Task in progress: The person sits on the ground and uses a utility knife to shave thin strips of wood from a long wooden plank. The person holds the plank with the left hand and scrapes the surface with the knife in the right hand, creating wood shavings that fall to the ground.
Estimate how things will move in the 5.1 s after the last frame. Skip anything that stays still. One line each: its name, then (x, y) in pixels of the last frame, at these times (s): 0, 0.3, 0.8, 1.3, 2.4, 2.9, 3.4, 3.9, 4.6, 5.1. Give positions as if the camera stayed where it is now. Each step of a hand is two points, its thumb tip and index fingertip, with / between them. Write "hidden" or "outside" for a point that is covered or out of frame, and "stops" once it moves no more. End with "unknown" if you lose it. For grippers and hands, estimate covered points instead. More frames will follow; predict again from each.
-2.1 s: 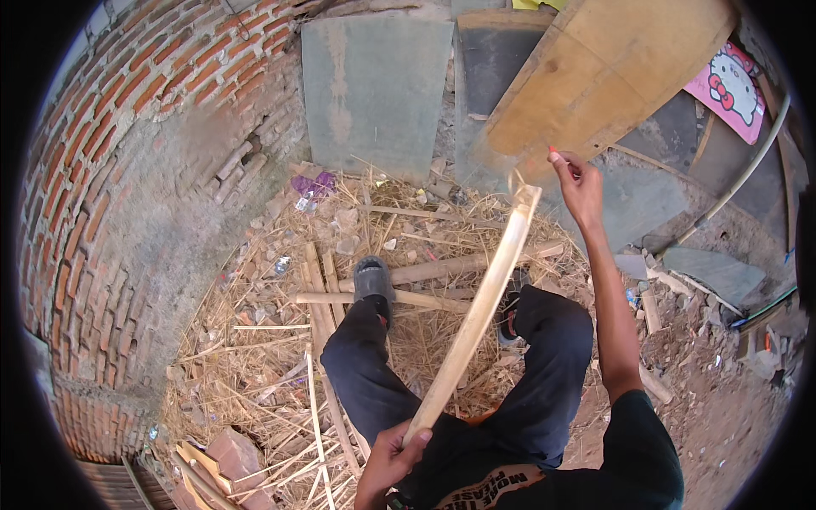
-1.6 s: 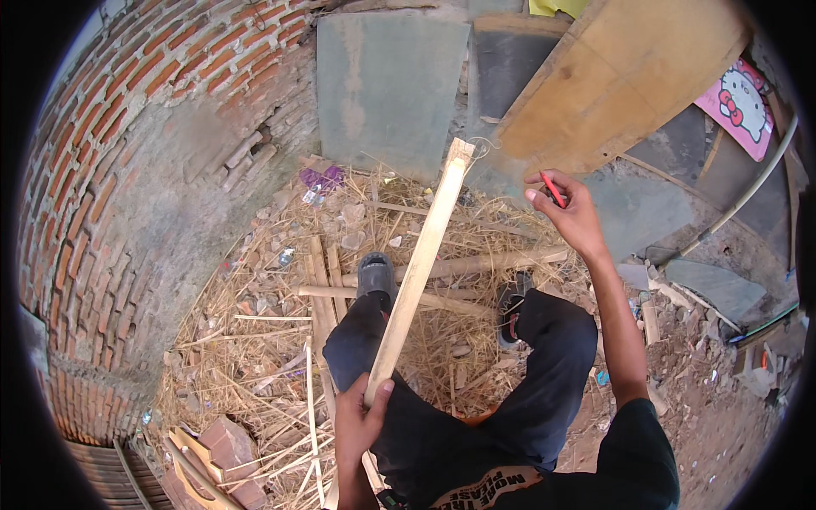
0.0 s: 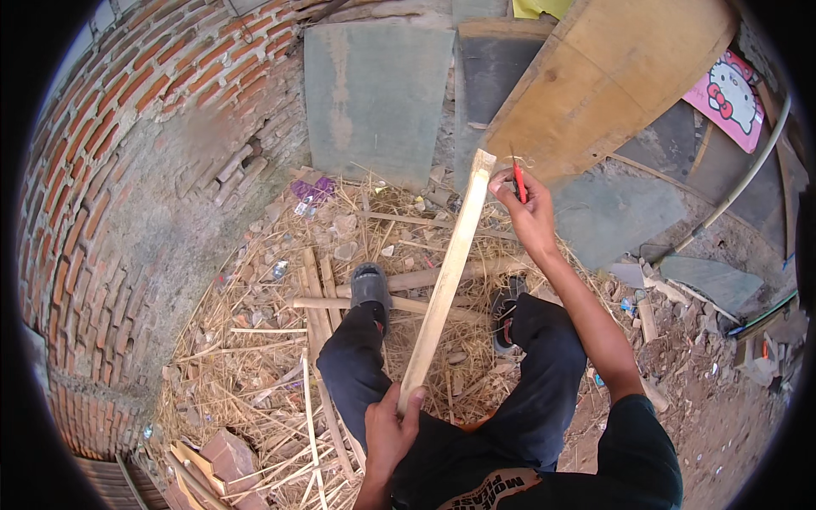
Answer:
long pale bamboo plank: (441, 301) (437, 300) (436, 301) (414, 292) (414, 239) (429, 281) (432, 307) (432, 305) (436, 311) (423, 320)
red utility knife: (519, 181) (514, 186) (527, 179) (483, 202) (429, 310) (478, 217) (494, 196) (525, 192) (504, 198) (512, 196)
left hand: (420, 391)/(413, 395) (418, 390)/(409, 395) (415, 393)/(413, 402) (402, 387)/(405, 397) (407, 346)/(413, 340) (412, 377)/(415, 386) (408, 399)/(413, 411) (411, 391)/(403, 398) (411, 392)/(397, 405) (389, 401)/(386, 406)
right hand: (492, 187)/(494, 186) (491, 188)/(491, 184) (502, 181)/(504, 179) (481, 214)/(480, 210) (431, 324)/(431, 301) (471, 227)/(475, 212) (486, 201)/(491, 194) (493, 199)/(498, 194) (487, 204)/(495, 211) (491, 209)/(492, 218)

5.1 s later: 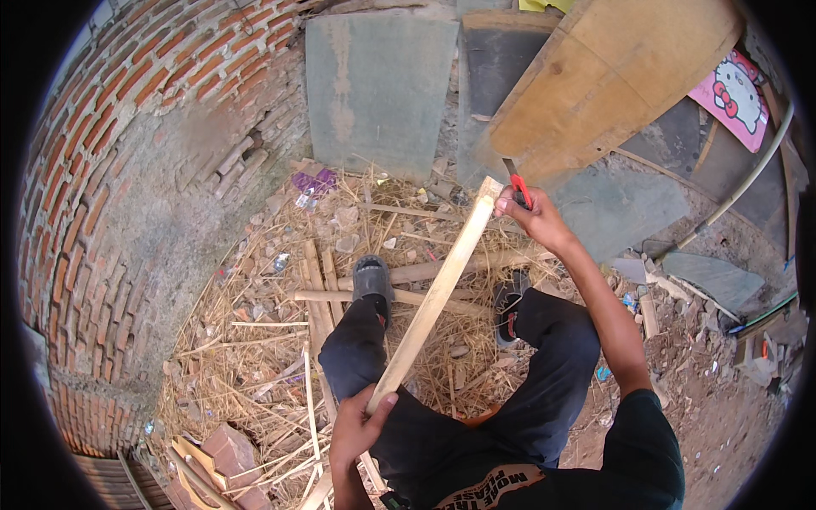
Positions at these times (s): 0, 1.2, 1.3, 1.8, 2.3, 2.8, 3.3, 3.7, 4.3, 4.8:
long pale bamboo plank: (427, 314) (399, 326) (401, 324) (404, 323) (341, 305) (445, 281) (460, 279) (463, 286) (417, 206) (440, 202)
red utility knife: (519, 189) (509, 194) (513, 190) (526, 185) (528, 183) (497, 209) (539, 182) (568, 170) (449, 301) (431, 319)
left hand: (393, 396)/(390, 401) (370, 399)/(361, 410) (367, 401)/(358, 411) (362, 407)/(358, 419) (339, 381)/(341, 398) (428, 349)/(419, 356) (380, 401)/(347, 355) (379, 411)/(372, 402) (407, 339)/(404, 338) (418, 332)/(421, 322)
right hand: (498, 202)/(499, 211) (493, 202)/(487, 210) (495, 202)/(488, 211) (506, 194)/(494, 201) (505, 192)/(500, 184) (474, 208)/(459, 231) (516, 176)/(493, 196) (551, 159)/(523, 173) (448, 315)/(446, 286) (441, 331)/(432, 300)

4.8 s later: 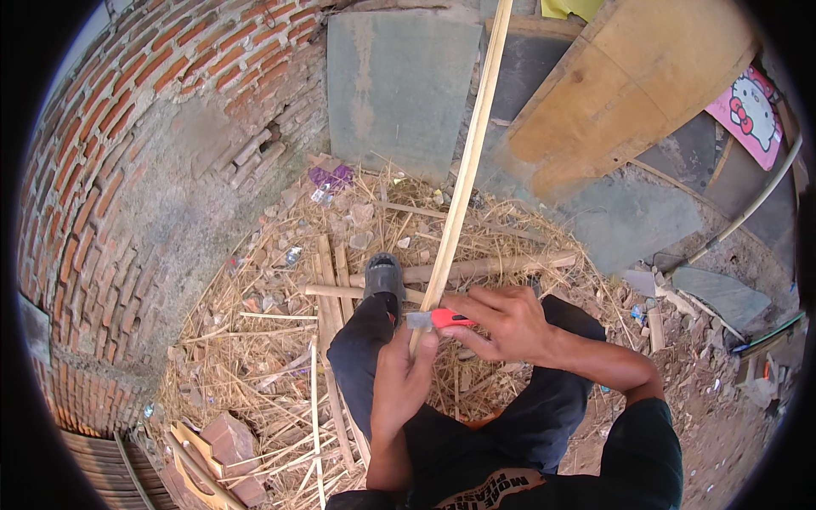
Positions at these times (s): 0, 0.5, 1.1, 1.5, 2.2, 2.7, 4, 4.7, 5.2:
long pale bamboo plank: (459, 204) (454, 204) (461, 223) (463, 258) (428, 256) (445, 240) (454, 215) (449, 208) (467, 218)
red utility knife: (444, 319) (443, 311) (481, 237) (504, 205) (515, 247) (512, 220) (454, 315) (438, 321) (472, 265)
left hand: (430, 331)/(433, 322) (422, 321)/(431, 342) (422, 350)/(425, 358) (419, 386)/(421, 401) (385, 395)/(401, 417) (393, 388)/(414, 413) (434, 354)/(439, 357) (420, 326)/(436, 355) (428, 350)/(435, 380)
right hand: (453, 332)/(447, 300) (450, 326)/(445, 296) (474, 252)/(479, 228) (506, 202)/(513, 192) (511, 249)/(519, 248) (491, 221)/(477, 233) (451, 334)/(456, 305) (444, 339)/(447, 309) (470, 275)/(478, 256)

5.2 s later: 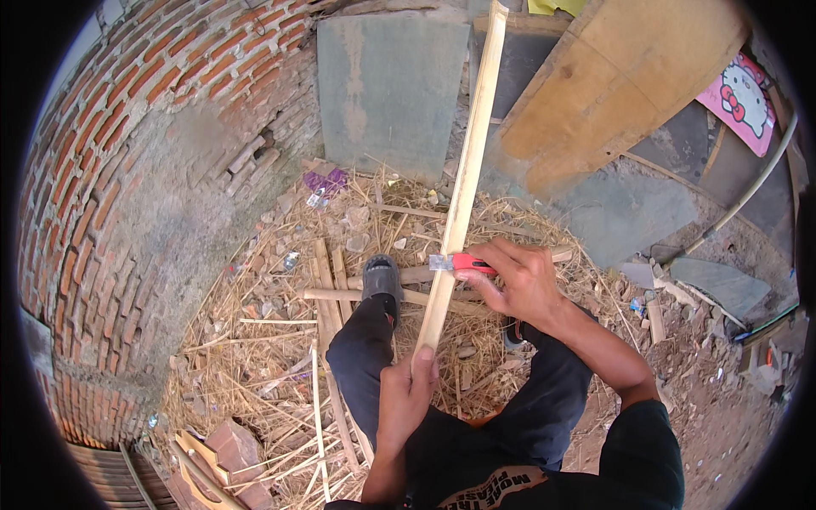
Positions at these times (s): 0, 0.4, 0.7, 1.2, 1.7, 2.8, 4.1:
long pale bamboo plank: (459, 217) (481, 267) (464, 267) (459, 207) (459, 204) (450, 249) (418, 304)
red utility knife: (465, 263) (533, 168) (530, 185) (446, 321) (449, 312) (481, 217) (543, 145)
left hand: (425, 349)/(433, 379) (426, 399)/(428, 423) (413, 397)/(420, 420) (424, 337)/(433, 352) (431, 334)/(432, 345) (415, 386)/(413, 400) (383, 423)/(398, 442)
right hand: (463, 273)/(471, 254) (527, 168)/(534, 172) (532, 183)/(529, 198) (446, 337)/(451, 315) (453, 327)/(454, 301) (477, 224)/(481, 211) (540, 139)/(537, 158)

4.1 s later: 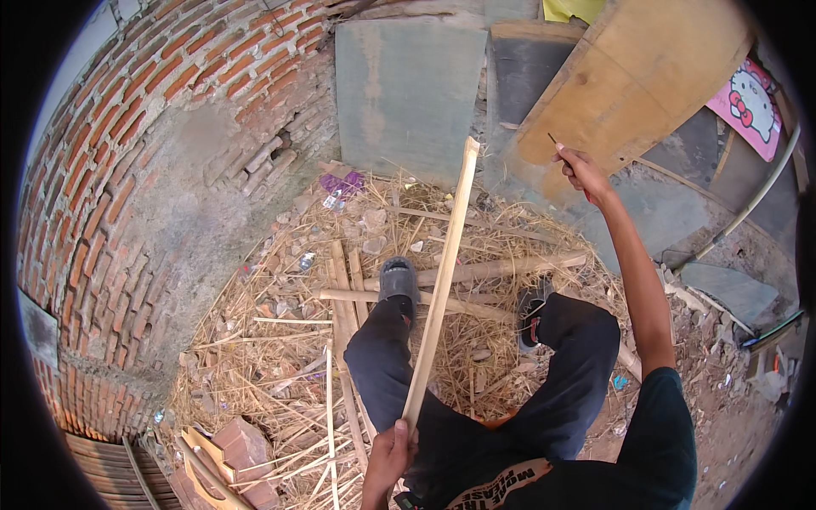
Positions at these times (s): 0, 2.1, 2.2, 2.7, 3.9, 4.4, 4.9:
long pale bamboo plank: (439, 303) (473, 200) (472, 201) (494, 233) (466, 205) stops
red utility knife: (561, 149) (478, 289) (480, 278) (551, 183) (462, 301) (467, 288) (475, 267)
left hand: (401, 422)/(414, 442) (468, 304)/(456, 298) (464, 302)/(452, 298) (466, 349)/(454, 351) (443, 312)/(456, 330) (443, 309)/(455, 327) (442, 322)/(452, 341)
right hand: (559, 144)/(555, 162) (483, 301)/(485, 279) (483, 294)/(485, 271) (541, 183)/(545, 179) (465, 314)/(468, 293) (473, 302)/(474, 277) (476, 281)/(481, 263)

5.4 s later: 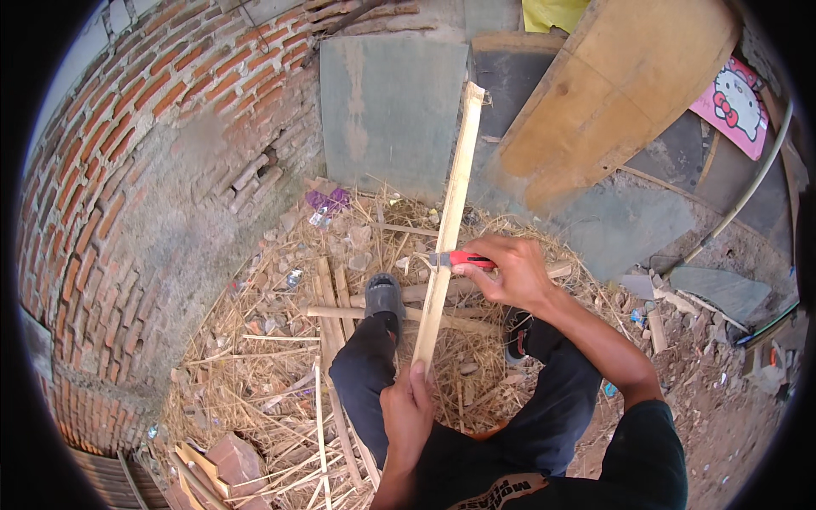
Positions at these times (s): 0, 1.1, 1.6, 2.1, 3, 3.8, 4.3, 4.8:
long pale bamboo plank: (444, 255) (436, 328) (441, 273) (460, 297) (461, 303) (466, 293) (474, 276) (479, 290)
red utility knife: (463, 259) (565, 166) (528, 189) (522, 195) (516, 205) (522, 207) (533, 197) (569, 177)
left hand: (417, 364)/(425, 378) (401, 432)/(410, 449) (400, 385)/(420, 405) (404, 378)/(417, 351) outside (355, 348)/(404, 292) (457, 332)/(469, 336) (455, 356)/(468, 362)
right hand: (460, 269)/(464, 252) (556, 163)/(565, 172) (508, 184)/(498, 197) (500, 191)/(501, 213) (495, 203)/(495, 218) (500, 201)/(501, 219) (512, 191)/(505, 202) (541, 169)/(534, 175)

